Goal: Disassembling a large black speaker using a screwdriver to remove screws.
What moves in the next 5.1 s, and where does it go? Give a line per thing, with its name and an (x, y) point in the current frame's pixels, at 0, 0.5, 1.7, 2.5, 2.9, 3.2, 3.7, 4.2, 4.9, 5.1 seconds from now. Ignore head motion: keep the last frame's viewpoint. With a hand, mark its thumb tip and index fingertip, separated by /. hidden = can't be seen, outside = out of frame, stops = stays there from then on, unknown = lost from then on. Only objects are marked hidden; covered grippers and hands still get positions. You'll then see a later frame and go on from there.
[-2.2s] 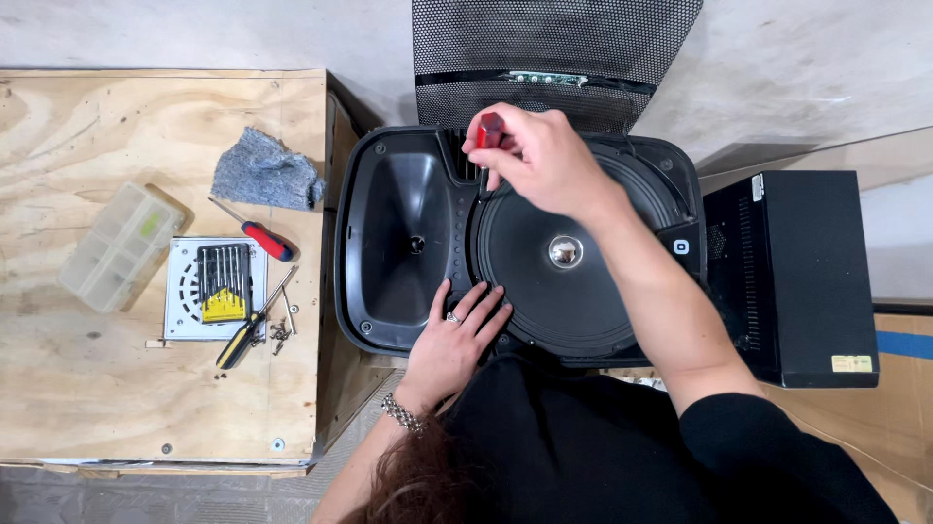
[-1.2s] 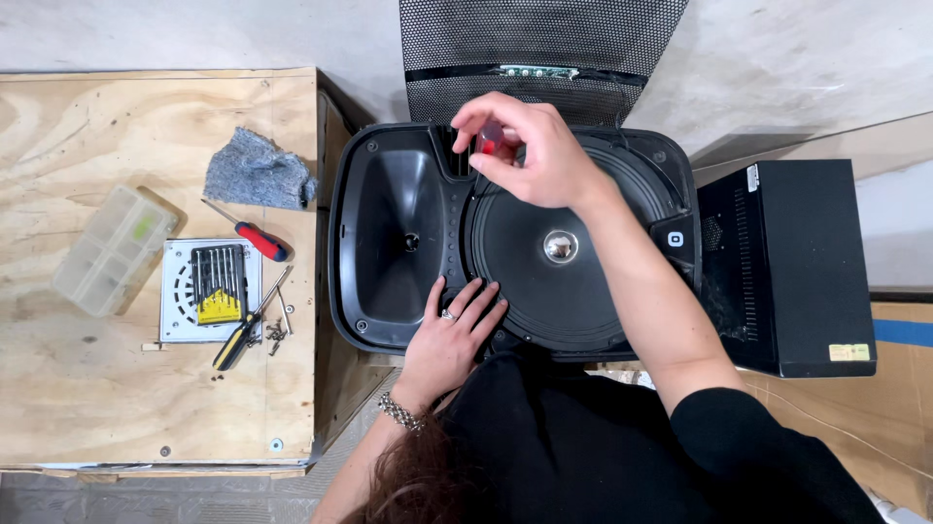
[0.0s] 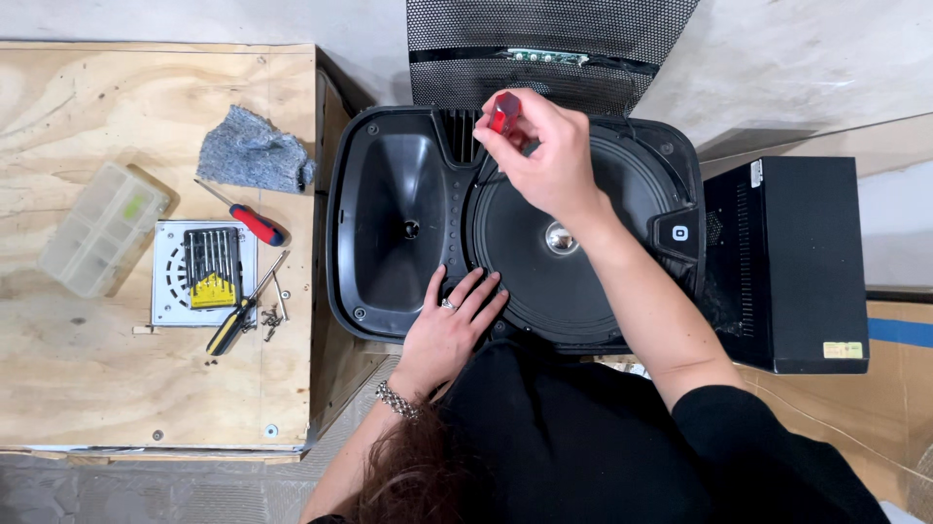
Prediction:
long screwdriver with translucent red handle: (501, 121) (490, 125) (495, 135) (500, 130) (500, 138) (495, 129) (492, 142) (497, 130) (476, 139) (463, 144)
left hand: (479, 324)/(506, 291) (476, 324)/(504, 291) (479, 327)/(505, 293) (481, 331)/(505, 292) (477, 325)/(505, 292) (477, 324)/(505, 292) (467, 343)/(503, 294) (473, 325)/(504, 294) (490, 350)/(505, 292) (497, 350)/(506, 292)
right hand: (478, 128)/(487, 114) (473, 143)/(475, 133) (483, 154)/(470, 143) (481, 148)/(480, 136) (496, 154)/(468, 132) (480, 146)/(478, 130) (483, 157)/(461, 148) (483, 148)/(473, 110) (463, 155)/(449, 120) (475, 153)/(448, 136)

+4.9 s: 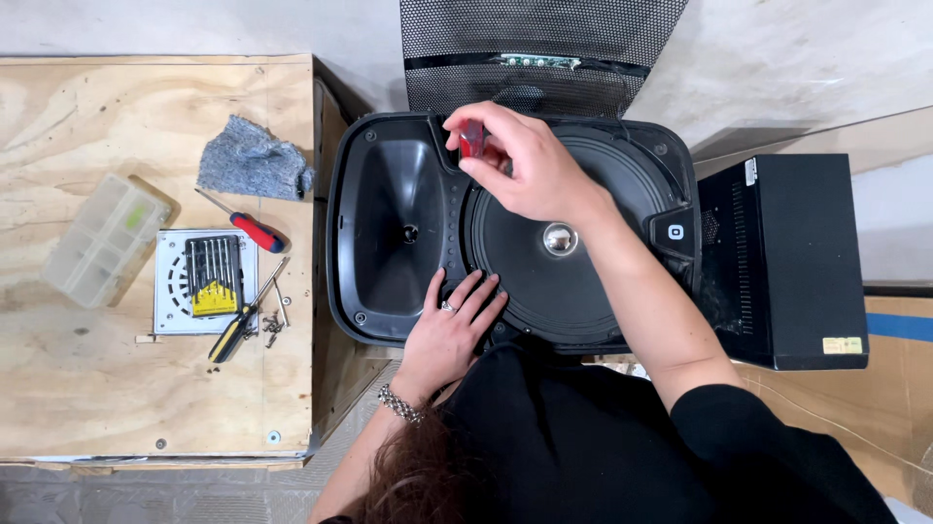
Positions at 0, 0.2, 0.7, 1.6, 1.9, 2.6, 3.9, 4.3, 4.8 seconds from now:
long screwdriver with translucent red handle: (472, 143) (460, 147) (480, 138) (476, 142) (504, 130) (501, 122) (488, 146) (475, 152) (485, 136)
left hand: (491, 352)/(505, 294) (497, 352)/(506, 294) (489, 348)/(506, 293) (498, 345)/(505, 295) (486, 355)/(504, 295) (492, 344)/(504, 294) (495, 353)/(508, 297) (487, 348)/(506, 298) (472, 347)/(505, 297)
right hand: (460, 158)/(446, 125) (472, 156)/(445, 140) (463, 154)/(469, 124) (473, 154)/(451, 133) (496, 138)/(499, 107) (482, 134)/(498, 108) (479, 159)/(466, 147) (458, 165)/(453, 148) (475, 152)/(471, 131)

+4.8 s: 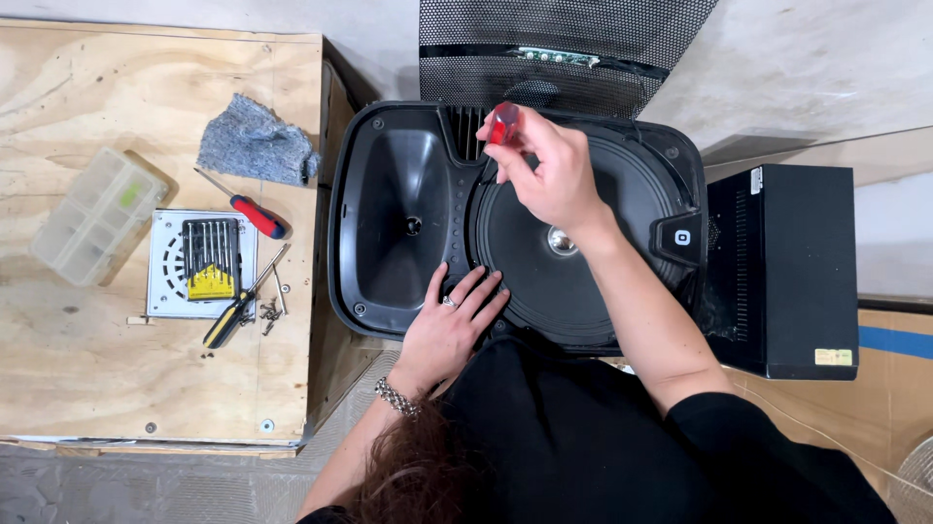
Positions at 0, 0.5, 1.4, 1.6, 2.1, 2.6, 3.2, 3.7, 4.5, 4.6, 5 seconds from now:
long screwdriver with translucent red handle: (500, 128) (494, 140) (488, 141) (499, 137) (509, 137) (513, 139) (509, 139) (505, 146) (522, 128) (544, 122) (570, 164)
left hand: (470, 341)/(506, 293) (472, 339)/(507, 292) (473, 343)/(505, 293) (471, 344)/(505, 294) (478, 322)/(507, 293) (482, 327)/(509, 296) (483, 322)/(509, 295) (481, 322)/(507, 294) (481, 321)/(509, 294) (481, 323)/(509, 295) (504, 360)/(513, 295)
right hand: (488, 144)/(485, 122) (488, 155)/(469, 136) (485, 158)/(470, 136) (484, 154)/(485, 123) (499, 147)/(483, 128) (490, 156)/(491, 134) (494, 150)/(485, 129) (484, 156)/(478, 132) (498, 134)/(502, 128) (524, 120)/(520, 124) (642, 163)/(631, 167)

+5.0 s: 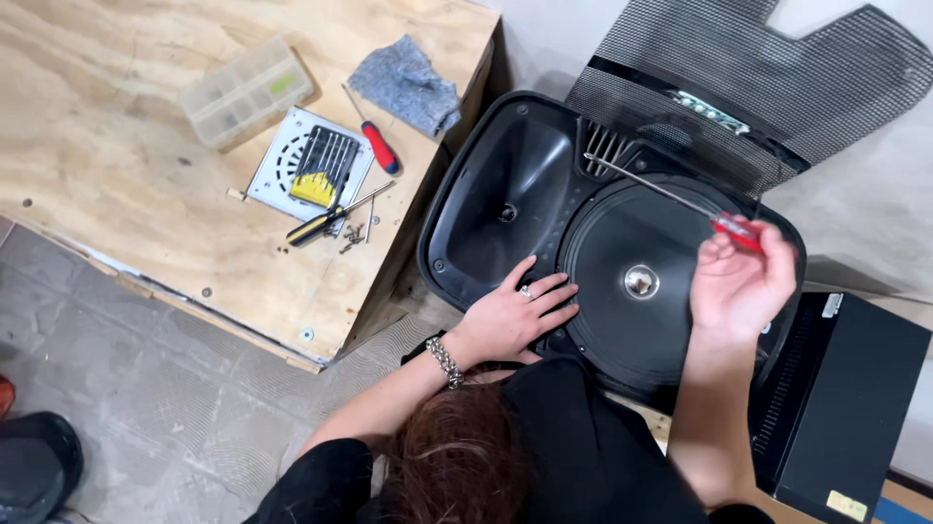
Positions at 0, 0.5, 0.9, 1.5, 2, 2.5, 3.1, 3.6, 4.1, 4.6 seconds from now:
long screwdriver with translucent red handle: (692, 207) (470, 248) (363, 231) (342, 227) (343, 227) (327, 218) (576, 146) (678, 138) (639, 151) (639, 153)
small metal screw: hidden hidden hidden hidden hidden hidden (578, 188) (686, 167) hidden hidden
left hand: (541, 365)/(578, 307) (505, 351)/(508, 323) (368, 328)/(359, 314) (355, 317)/(340, 307) (352, 317)/(340, 307) (355, 318)/(343, 305) (518, 337)/(525, 303) (541, 338)/(590, 316) (539, 348)/(578, 330) (536, 336)/(580, 330)
right hand: (766, 230)/(753, 231) (522, 306)/(479, 262) (392, 279)/(384, 270) (379, 234)/(380, 232) (386, 229)/(379, 225) (367, 229)/(370, 222) (578, 199)/(585, 195) (681, 183)/(674, 182) (662, 186)/(654, 188) (660, 179)/(657, 183)

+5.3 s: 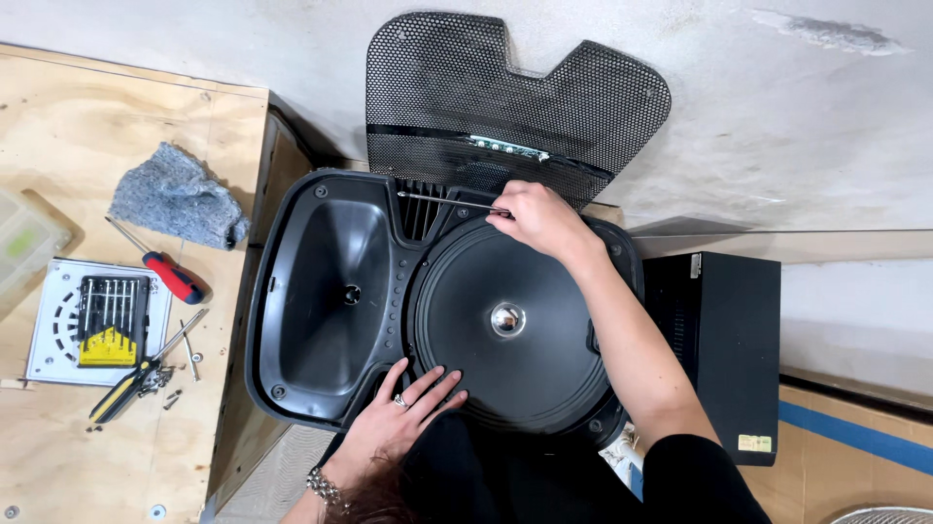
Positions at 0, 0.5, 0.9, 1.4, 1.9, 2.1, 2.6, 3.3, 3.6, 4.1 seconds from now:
long screwdriver with translucent red handle: (464, 204) (564, 196) (559, 230) (551, 226) (556, 224) (556, 224) (555, 223) (551, 222) (528, 217) (516, 214)
left hand: (438, 422)/(465, 390) (423, 409)/(464, 389) (420, 408)/(465, 390) (446, 423)/(465, 390) (447, 427)/(465, 390) (446, 428)/(466, 391) (447, 427)/(466, 391) (448, 429)/(466, 391) stops
right hand: (491, 219)/(500, 219) (593, 227)/(569, 197) (596, 244)/(571, 230) (585, 236)/(563, 225) (592, 235)/(568, 225) (594, 236)/(572, 222) (594, 233)/(572, 223) (595, 225)/(563, 221) (590, 218)/(554, 212) (570, 203)/(538, 205)

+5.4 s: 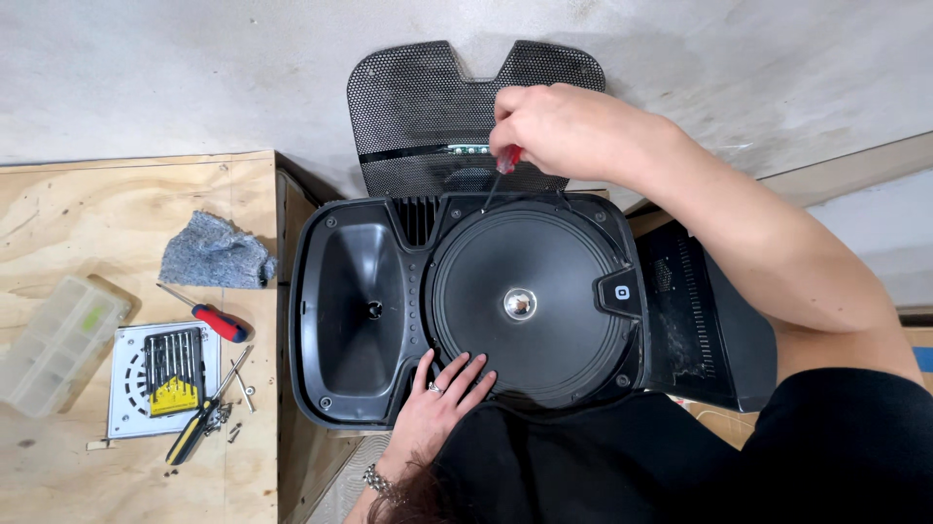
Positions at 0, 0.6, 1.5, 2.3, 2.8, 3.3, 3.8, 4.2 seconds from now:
long screwdriver with translucent red handle: (503, 167) (499, 171) (506, 167) (497, 160) (514, 167) (528, 172) (514, 168) (507, 167)
left hand: (458, 398)/(493, 371) (467, 401)/(493, 372) (485, 410)/(491, 372) stops
right hand: (537, 146)/(511, 169) (533, 144)/(506, 163) (513, 165)/(494, 147) (482, 174)/(498, 150) (507, 170)/(490, 128) (509, 180)/(498, 170) (514, 169)/(496, 135) (477, 179)/(520, 161)

